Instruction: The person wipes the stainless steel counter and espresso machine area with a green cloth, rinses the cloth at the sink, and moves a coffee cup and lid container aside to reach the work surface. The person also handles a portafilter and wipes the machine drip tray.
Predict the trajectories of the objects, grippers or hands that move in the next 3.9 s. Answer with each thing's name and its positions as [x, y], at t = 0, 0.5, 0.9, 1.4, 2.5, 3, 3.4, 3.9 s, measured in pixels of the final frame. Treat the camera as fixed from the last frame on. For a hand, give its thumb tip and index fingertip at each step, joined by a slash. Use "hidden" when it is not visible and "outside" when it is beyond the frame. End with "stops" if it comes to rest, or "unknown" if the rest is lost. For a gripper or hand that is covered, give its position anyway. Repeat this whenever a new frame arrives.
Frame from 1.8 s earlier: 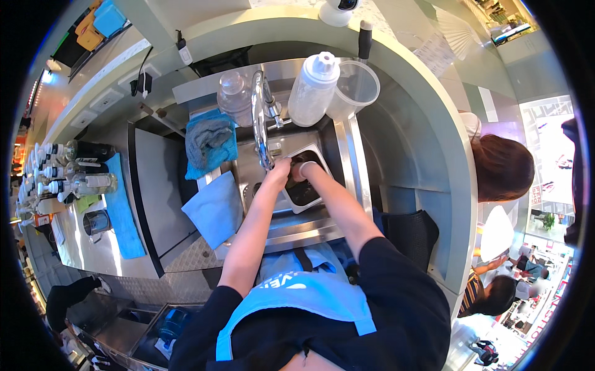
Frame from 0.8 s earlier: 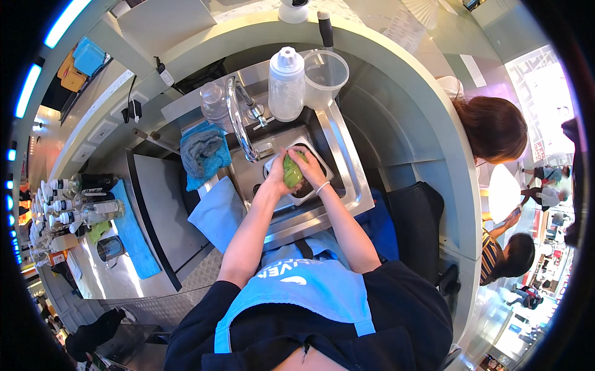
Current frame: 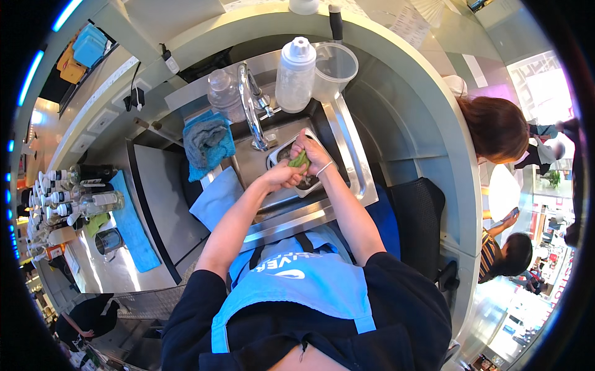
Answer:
green cleaning cloth: [298, 160] [297, 171] [293, 175] [297, 184] hidden [275, 183] [303, 195] [324, 217]
left hand: [306, 166]/[304, 173] [293, 179]/[290, 172] [277, 162]/[290, 167] [313, 179]/[299, 191] [285, 192]/[288, 185] [278, 179]/[284, 171] [312, 190]/[312, 174] [337, 218]/[349, 205]
right hand: [300, 127]/[302, 146] [293, 131]/[293, 148] [284, 174]/[290, 187] [281, 164]/[278, 172] [255, 139]/[260, 146] [272, 189]/[279, 168] [308, 203]/[314, 189] [319, 233]/[337, 203]

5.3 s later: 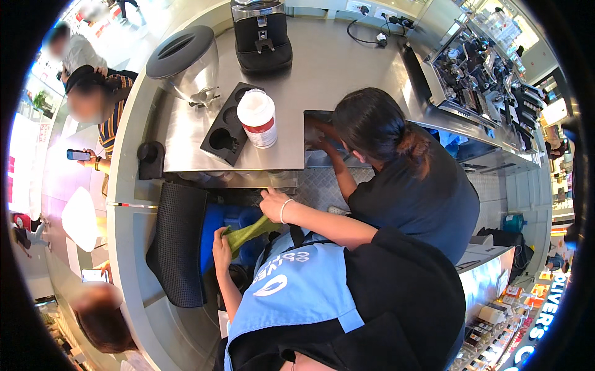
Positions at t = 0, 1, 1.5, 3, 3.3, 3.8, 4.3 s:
green cleaning cloth: [249, 233] [219, 221] [232, 232] [290, 195] [298, 195] [265, 157] [308, 86]
white jar with red label: [258, 118] [258, 118] [258, 118] [258, 118] [262, 117] [144, 148] [159, 157]
left hand: [231, 237]/[227, 229] [200, 225]/[217, 218] [183, 226]/[228, 214] [276, 145]/[236, 131] [281, 127]/[244, 121] [183, 153]/[139, 144] [179, 153]/[151, 156]
right hand: [272, 220]/[267, 210] [228, 247]/[216, 227] [221, 235]/[213, 219] [298, 183]/[285, 189] [302, 181]/[291, 188] [261, 182]/[252, 161] [293, 84]/[300, 73]

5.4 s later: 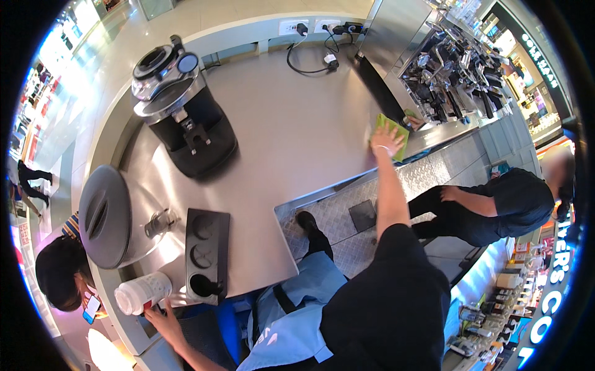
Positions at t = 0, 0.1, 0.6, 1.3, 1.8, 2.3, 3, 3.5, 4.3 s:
green cleaning cloth: [390, 136] [347, 122] [370, 96] [308, 86] [220, 83] [288, 145] stops
black coffee grinder: [182, 113] [182, 113] [182, 113] [182, 113] [182, 113] [167, 140] [203, 122] [286, 68] [271, 63]
left hand: [169, 302]/[152, 305] [192, 323]/[175, 323] [278, 237]/[257, 225] [218, 182]/[207, 186] [181, 185]/[175, 195] [144, 177]/[151, 178] [198, 169]/[204, 169] [245, 88]/[243, 87] [238, 92]/[234, 93]
right hand: [370, 128]/[377, 119] [329, 125]/[333, 113] [351, 99]/[355, 87] [291, 93]/[300, 81] [216, 105]/[203, 97] [262, 128]/[255, 134] [238, 104]/[245, 117] [300, 73]/[300, 79] [311, 83]/[312, 84]

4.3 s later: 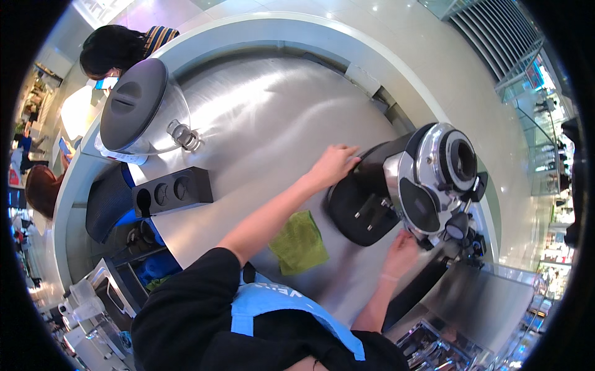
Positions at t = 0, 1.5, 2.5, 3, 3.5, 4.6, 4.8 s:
green cleaning cloth: [297, 243] [249, 145] [278, 175] [324, 157] [237, 235] [248, 70] [251, 140]
black three-hole tamper stand: [172, 192] [172, 192] [136, 243] [242, 182] [307, 138] [300, 136] [300, 136]
left hand: [356, 156]/[355, 149] [184, 238]/[175, 218] [130, 273]/[113, 223] [228, 210]/[223, 152] [303, 157]/[315, 121] [176, 156]/[174, 151] [160, 183]/[155, 179]
right hand: [396, 232]/[396, 231] [239, 155]/[232, 139] [258, 170]/[272, 151] [292, 155]/[303, 137] [211, 238]/[217, 224] [237, 78]/[234, 65] [229, 131]/[230, 114]

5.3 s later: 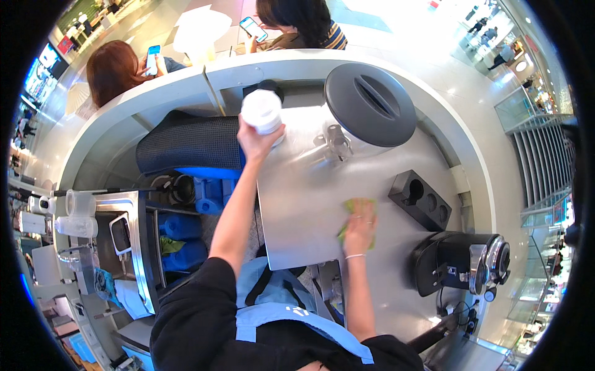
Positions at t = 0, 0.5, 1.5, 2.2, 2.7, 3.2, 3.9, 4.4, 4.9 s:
green cleaning cloth: [358, 224] [311, 149] [286, 144] [382, 301] [392, 314] hidden hidden hidden hidden
white jar with red label: [263, 115] [176, 200] [202, 132] [242, 278] [286, 264] [302, 232] [306, 230] [298, 243] [297, 239]
left hand: [280, 125]/[254, 111] [192, 218]/[181, 187] [218, 161]/[217, 116] [233, 287]/[259, 270] [283, 276]/[288, 257] [305, 241]/[298, 226] [309, 239]/[306, 225] [299, 247]/[300, 236] [297, 245]/[294, 232]
right hand: [347, 218]/[353, 201] [286, 133]/[315, 129] [267, 137]/[291, 130] [382, 296]/[396, 290] [395, 312]/[409, 305] [378, 327]/[391, 321] [367, 324]/[377, 320] [368, 325]/[377, 324] [387, 329]/[393, 330]

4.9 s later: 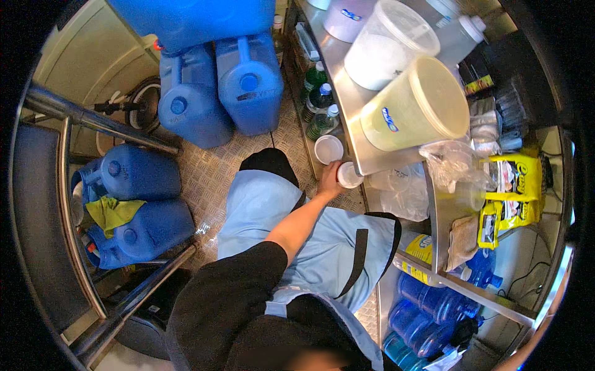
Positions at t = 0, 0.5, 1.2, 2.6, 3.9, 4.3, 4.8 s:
white jar with red label: [350, 174] [358, 188] [325, 180] [313, 141] [335, 118] [335, 118] hidden
small white cup: [328, 149] [328, 149] [328, 149] [341, 135] [288, 131] [292, 114] [299, 126]
clear greenish bottle with white cap: [323, 123] [323, 123] [339, 126] hidden hidden hidden hidden
left hand: [349, 184]/[343, 162] [358, 199]/[351, 175] [334, 188]/[314, 170] [325, 153]/[306, 134] [314, 136]/[303, 121] [303, 126]/[305, 117] [291, 114]/[287, 112]
right hand: [518, 289]/[518, 290] [451, 280]/[461, 267] [333, 133]/[355, 127] [349, 146]/[346, 144] [325, 149]/[326, 148] [307, 146]/[307, 144] [345, 162]/[352, 161]

